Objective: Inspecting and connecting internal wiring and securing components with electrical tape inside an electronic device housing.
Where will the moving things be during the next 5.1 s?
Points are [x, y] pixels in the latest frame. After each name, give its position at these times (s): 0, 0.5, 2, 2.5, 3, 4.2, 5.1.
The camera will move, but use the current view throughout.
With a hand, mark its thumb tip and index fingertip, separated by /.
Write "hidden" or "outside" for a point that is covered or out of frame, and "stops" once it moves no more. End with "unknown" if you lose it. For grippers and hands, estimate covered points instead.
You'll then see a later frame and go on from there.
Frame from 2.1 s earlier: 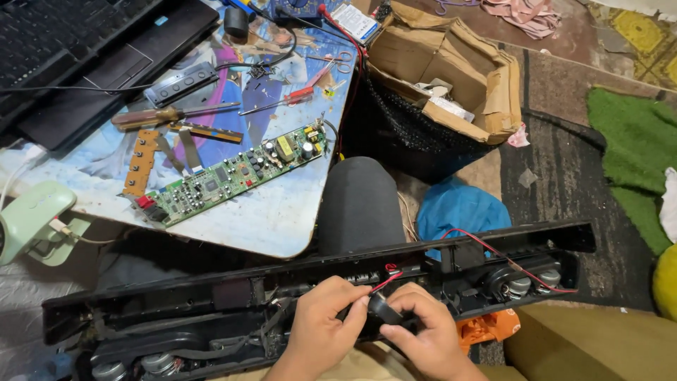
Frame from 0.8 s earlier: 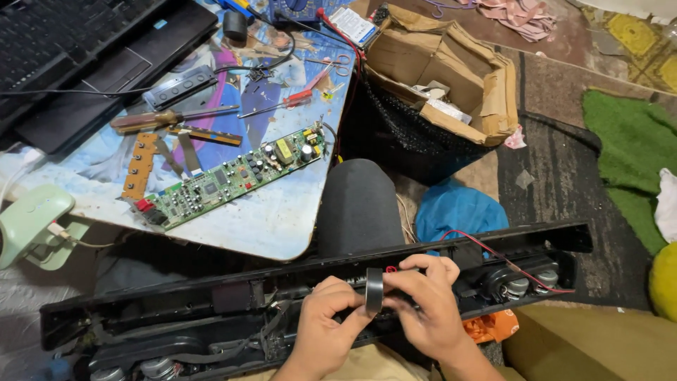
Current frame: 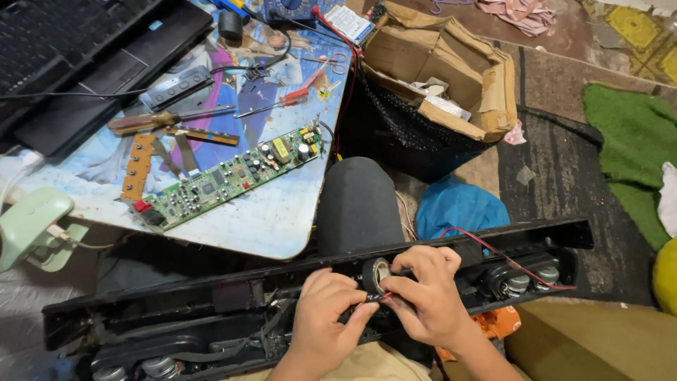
black electrical tape roll: [376, 275] [379, 284] [388, 280] [382, 279] [372, 276] [388, 285] [369, 290]
red and black wire pair: [385, 296] [383, 300] hidden [390, 294] [391, 285] [400, 269] [396, 273]
left hand: [374, 302]/[368, 303] [370, 297]/[370, 292] [386, 306]/[384, 313] [377, 302]/[376, 310] [376, 303]/[372, 316] [384, 304]/[387, 310] [379, 304]/[371, 264]
right hand: [387, 290]/[384, 287] [382, 310]/[386, 297] [395, 284]/[393, 298] [381, 309]/[385, 273] [376, 300]/[387, 271] [405, 303]/[408, 283] [388, 303]/[389, 302]

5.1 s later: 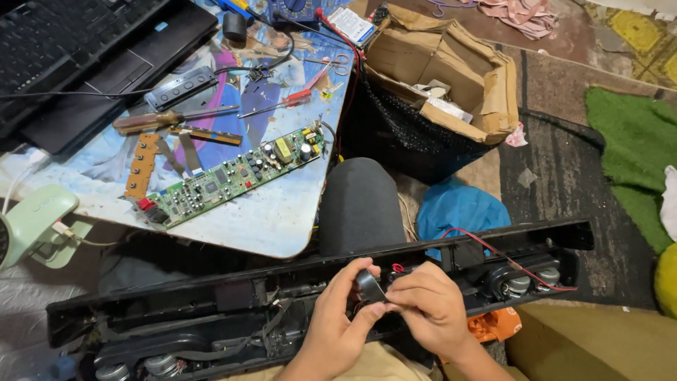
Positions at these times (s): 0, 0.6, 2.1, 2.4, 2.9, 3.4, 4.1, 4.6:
black electrical tape roll: [369, 288] [376, 295] [357, 291] [365, 294] [370, 294] [382, 311] [361, 291] [360, 286]
left hand: [378, 302]/[371, 262] [376, 311]/[382, 271] [369, 289]/[362, 304] [381, 318]/[355, 273] [373, 303]/[372, 273] [391, 326]/[382, 287] [366, 297]/[366, 299] [361, 286]/[365, 285]

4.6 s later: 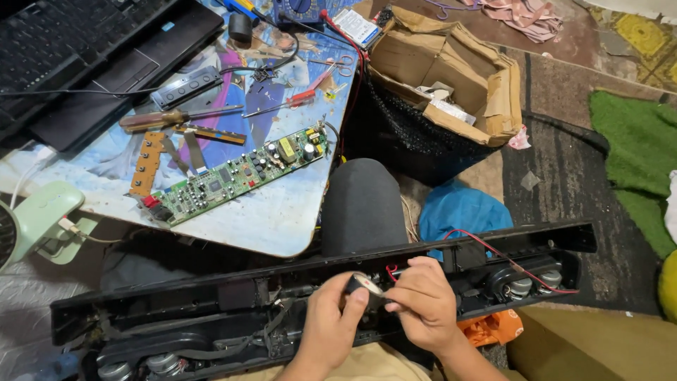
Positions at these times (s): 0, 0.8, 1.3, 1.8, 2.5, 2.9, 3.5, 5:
black electrical tape roll: [363, 287] [374, 294] [387, 314] [365, 296] [369, 297] [379, 314] [381, 308] [387, 280]
red and black wire pair: [392, 275] [392, 275] [385, 276] [387, 277] [392, 275] [389, 275] [389, 294] hidden
left hand: [363, 287]/[368, 286] [386, 314]/[374, 276] [395, 326]/[391, 292] [360, 294]/[354, 267] [380, 315]/[363, 284] [378, 312]/[378, 296] [372, 294]/[379, 288] [374, 295]/[383, 289]
right hand: [389, 297]/[387, 300] [390, 298]/[387, 299] [394, 288]/[386, 290] [389, 300]/[383, 305] [393, 297]/[383, 299] [388, 296]/[377, 296] [376, 296]/[386, 285] [391, 313]/[398, 278]

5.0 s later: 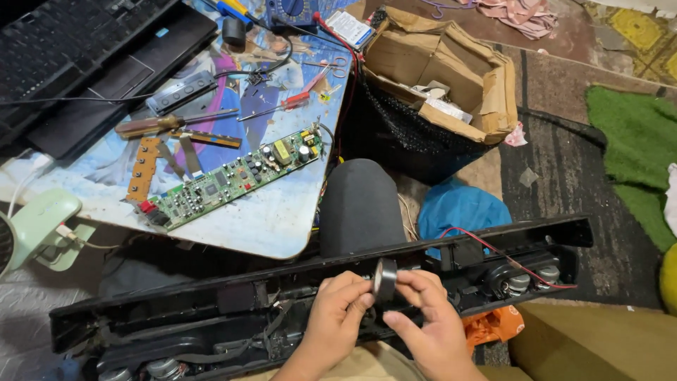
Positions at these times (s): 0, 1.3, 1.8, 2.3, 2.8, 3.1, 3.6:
black electrical tape roll: [384, 279] [383, 290] [402, 321] [393, 283] [392, 304] [395, 295] [406, 309]
red and black wire pair: hidden [392, 280] [392, 274] [396, 302] [395, 288] [397, 283] [400, 281]
left hand: [370, 295]/[380, 289] [370, 292]/[368, 292] [379, 302]/[381, 305] [378, 303]/[380, 306] [368, 293]/[366, 301] [374, 296]/[380, 279] [387, 307]/[383, 304]
right hand: [389, 313]/[395, 277] [401, 290]/[402, 290] [392, 314]/[390, 301] [402, 280]/[411, 288] [374, 321]/[391, 305] [392, 294]/[393, 294] [398, 302]/[404, 279]

